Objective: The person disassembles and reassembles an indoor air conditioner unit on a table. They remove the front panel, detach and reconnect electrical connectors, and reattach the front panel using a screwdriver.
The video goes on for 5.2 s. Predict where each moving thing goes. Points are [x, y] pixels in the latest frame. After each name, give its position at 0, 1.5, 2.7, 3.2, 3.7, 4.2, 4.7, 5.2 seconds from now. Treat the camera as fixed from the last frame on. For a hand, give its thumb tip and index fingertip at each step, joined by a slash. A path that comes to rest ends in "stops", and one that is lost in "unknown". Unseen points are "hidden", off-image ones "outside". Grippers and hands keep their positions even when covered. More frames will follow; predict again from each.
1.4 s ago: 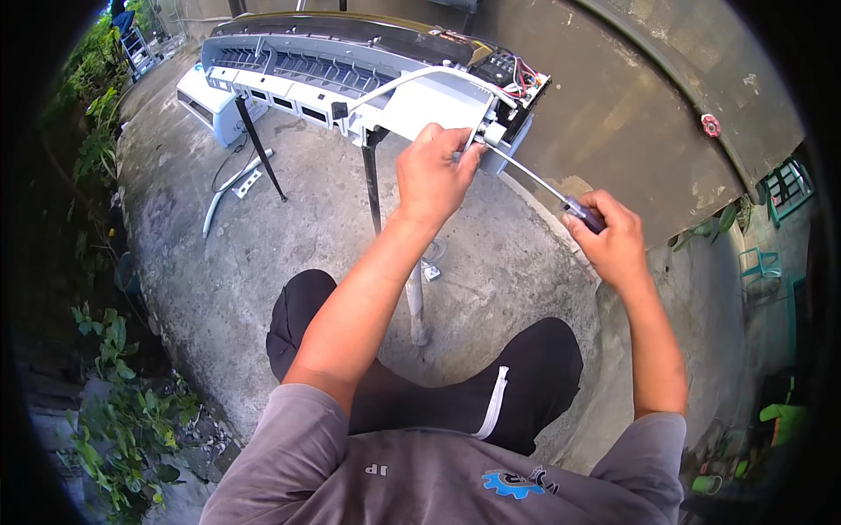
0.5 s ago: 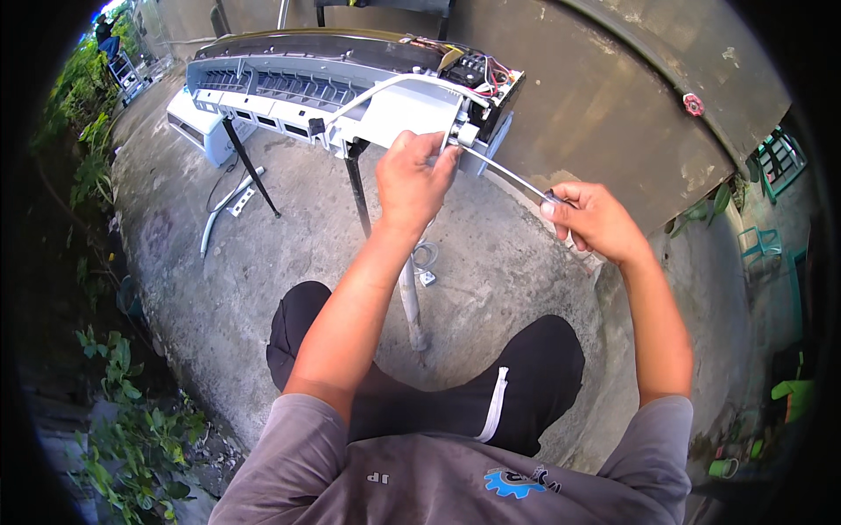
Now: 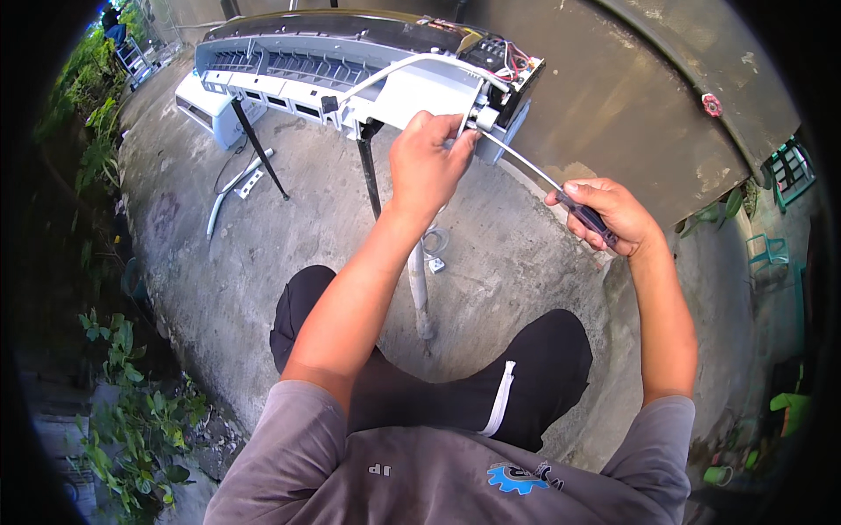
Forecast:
screwdriver with dark handle: [555, 189] [423, 407] [248, 224] [270, 208] stops
white drain hose: [229, 186] [229, 186] [229, 186] [223, 171] [171, 137] [193, 163] [210, 176] outside
left hand: [474, 137]/[463, 120] [344, 469]/[343, 464] [256, 236]/[256, 244] [212, 229]/[214, 234] [165, 129]/[178, 135] [195, 133]/[205, 136] [211, 130]/[230, 135] outside
right hand: [564, 182]/[553, 202] [455, 421]/[459, 399] [270, 174]/[277, 174] [267, 151]/[274, 153] [157, 153]/[158, 144] [396, 11]/[398, 15] [419, 85]/[428, 88] outside

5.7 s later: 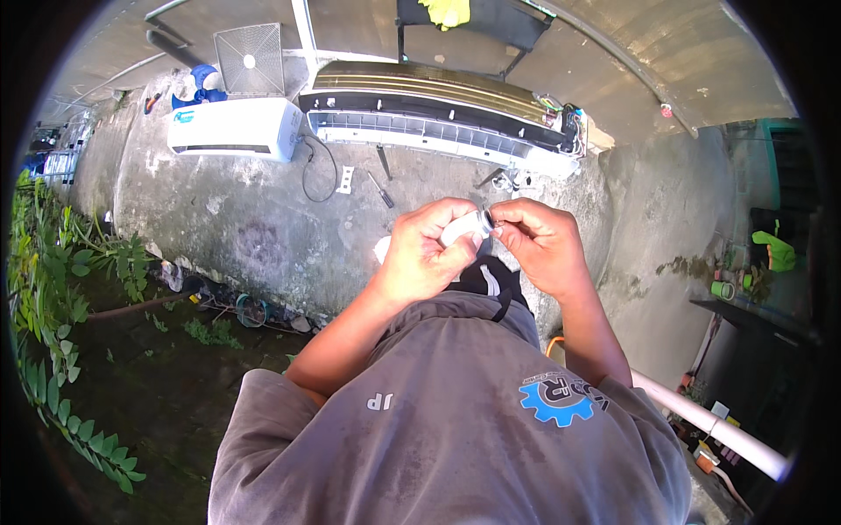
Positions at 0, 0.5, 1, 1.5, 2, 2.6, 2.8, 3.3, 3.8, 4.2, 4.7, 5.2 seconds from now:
white drain hose: [457, 231] [504, 256] [517, 258] [514, 256] [520, 258] [519, 263] [524, 268] [527, 258] [520, 247] [548, 251] [524, 243] [479, 177]
small metal hose clip: [488, 222] [537, 257] [556, 261] [549, 253] [564, 267] [561, 281] [565, 281] [562, 260] [550, 245] [574, 250] [547, 211] [527, 184]
left hand: [470, 236]/[475, 221] [528, 276]/[528, 260] [541, 275]/[541, 264] [543, 271]/[538, 274] [553, 279]/[547, 288] [550, 285]/[562, 276] [558, 284]/[568, 272] [551, 260]/[551, 265] [545, 269]/[547, 238] [564, 266]/[564, 246] [505, 199]/[508, 181] [501, 171]/[494, 149]
right hand: [494, 226]/[490, 217] [546, 258]/[539, 242] [559, 253]/[549, 243] [557, 247]/[546, 242] [565, 262]/[534, 239] [566, 267]/[545, 260] [566, 294]/[550, 263] [562, 278]/[566, 247] [553, 260]/[554, 241] [569, 258]/[556, 249] [557, 204]/[549, 199] [515, 182]/[511, 171]

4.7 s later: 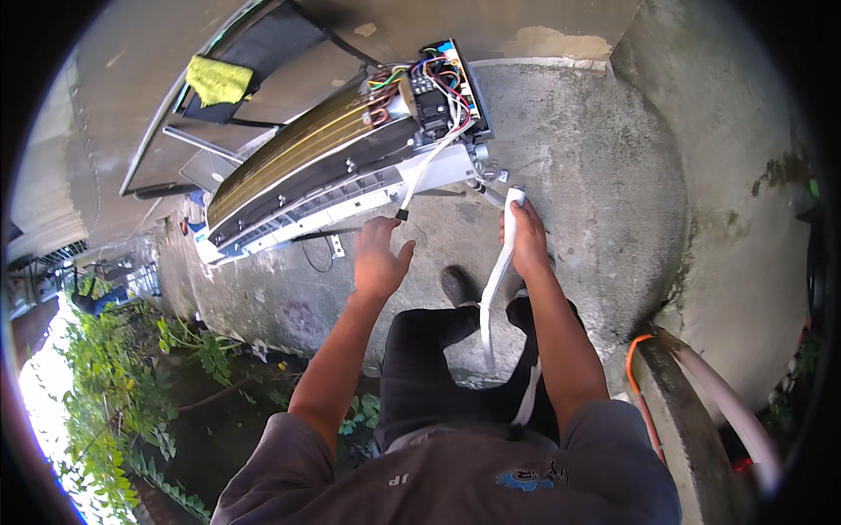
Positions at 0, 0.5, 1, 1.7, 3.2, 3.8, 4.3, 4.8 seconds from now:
white drain hose: [495, 276] [438, 193] [423, 199] [433, 193] [407, 205] [429, 205] [419, 198] [460, 233]
uncovered indoor air conditioner unit: [348, 157] [348, 157] [348, 157] [280, 154] [345, 104] [334, 86] [310, 75] [315, 95]
small metal hose clip: [389, 292] [400, 228] [407, 188] hidden hidden hidden hidden hidden
left hand: [410, 247]/[397, 225] [405, 201]/[370, 186] [382, 204]/[373, 193] [388, 206]/[360, 186] [342, 177]/[347, 150] [344, 178]/[356, 141] [326, 170]/[331, 128] [325, 180]/[332, 136]
right hand: [511, 204]/[502, 198] [439, 201]/[431, 187] [425, 205]/[411, 187] [432, 183]/[407, 177] [405, 137]/[400, 139] [411, 125]/[408, 129] [385, 110]/[389, 110] [394, 140]/[415, 113]

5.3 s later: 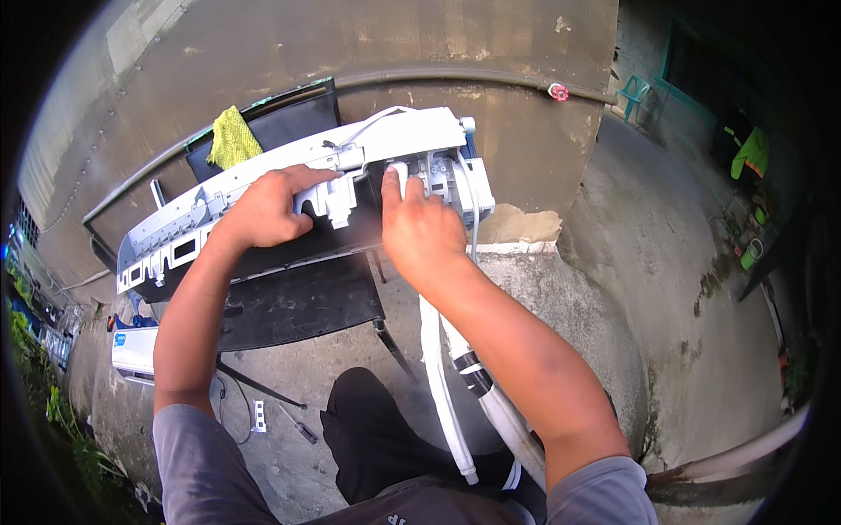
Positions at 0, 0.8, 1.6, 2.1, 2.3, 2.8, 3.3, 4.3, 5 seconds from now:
white drain hose: [431, 339] [427, 327] [426, 320] [371, 313] [385, 321] [442, 321] [452, 303] [437, 344] [437, 341]
uncovered indoor air conditioner unit: [302, 197] [305, 200] [308, 203] [314, 203] [309, 201] [319, 220] [310, 215] [317, 250] [310, 274]
white sleeved wire with black connector: [374, 119] [374, 119] [374, 119] [374, 119] [374, 119] [374, 119] [374, 119] [374, 119] [403, 203]
left hand: [300, 222]/[333, 176] [298, 219]/[338, 183] [306, 220]/[342, 185] [308, 225]/[342, 190] [303, 228]/[341, 191] [302, 240]/[343, 200] [310, 232]/[344, 194] [333, 307]/[352, 255] [357, 304]/[352, 275]
right hand: [403, 214]/[398, 173] [393, 199]/[413, 208] [394, 187]/[410, 192] [387, 187]/[387, 165] [394, 203]/[403, 178] [437, 331]/[450, 298] [440, 328]/[437, 302] [419, 343]/[421, 330] [420, 348]/[425, 328]

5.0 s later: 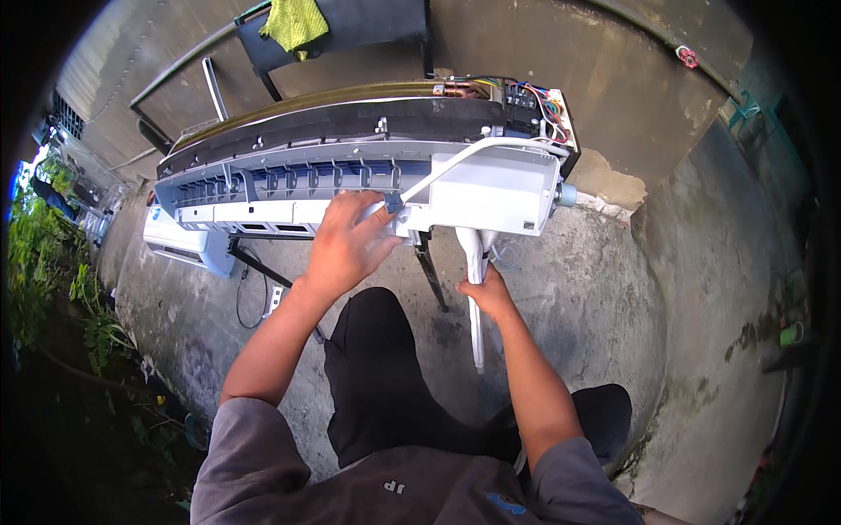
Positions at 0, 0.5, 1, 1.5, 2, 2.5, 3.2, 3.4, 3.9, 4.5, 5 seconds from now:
white drain hose: [474, 289] [467, 315] stops
black cable with small motor: [250, 297] [250, 297] [250, 297] [250, 297] [250, 297] [250, 297] [250, 297] [250, 297] [256, 307] [199, 292] [112, 274]
white sleeved wire with black connector: [473, 148] [482, 140] [468, 127] [462, 153] [458, 162] [458, 162] hidden hidden hidden hidden hidden
left hand: [392, 242]/[392, 210] [410, 206]/[402, 176] [364, 122]/[368, 106] [366, 147]/[363, 126] [331, 366]/[329, 337] [213, 497]/[219, 493] [178, 412]/[183, 414] [177, 380]/[185, 376] [163, 364]/[169, 365] [172, 365]/[179, 369] [89, 296]/[96, 276]
right hand: [455, 287]/[469, 263] [517, 338]/[528, 315] [515, 331]/[522, 309] [507, 357]/[511, 342] [550, 464]/[545, 456] [601, 450]/[596, 447] [341, 342]/[350, 338] [243, 343]/[257, 338] [249, 263]/[256, 249] [196, 277]/[207, 273] [84, 273]/[99, 264]

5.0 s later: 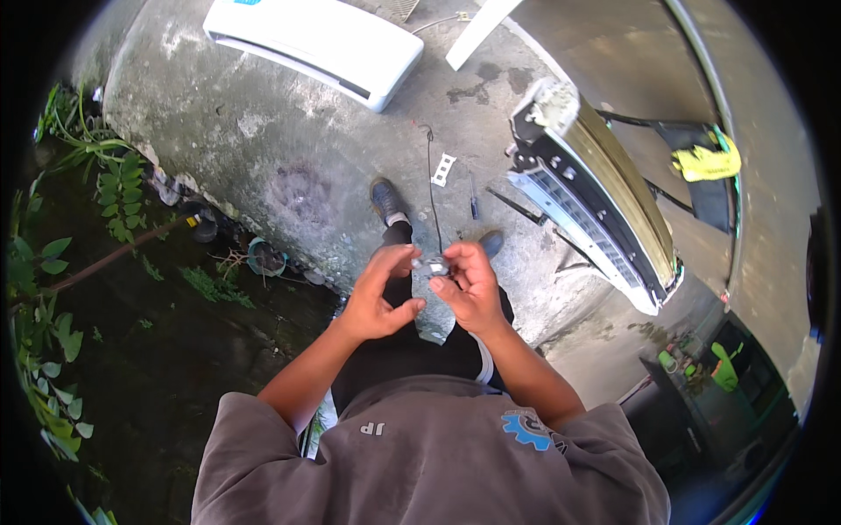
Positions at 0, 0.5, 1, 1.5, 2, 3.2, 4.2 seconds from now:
black cable with small motor: [435, 243] [451, 315] [543, 257] [593, 176] [549, 157] [537, 151] [538, 158]
left hand: [418, 294]/[414, 258] [442, 375]/[429, 352] [465, 255]/[461, 229] [516, 176]/[511, 158] [524, 168]/[518, 150] [522, 169]/[521, 157] [519, 161]/[517, 150]
right hand: [430, 283]/[443, 253] [514, 372]/[508, 356] [604, 341]/[602, 334] [659, 254]/[657, 251] [572, 176]/[567, 153] [533, 152]/[515, 136] [527, 157]/[513, 144]

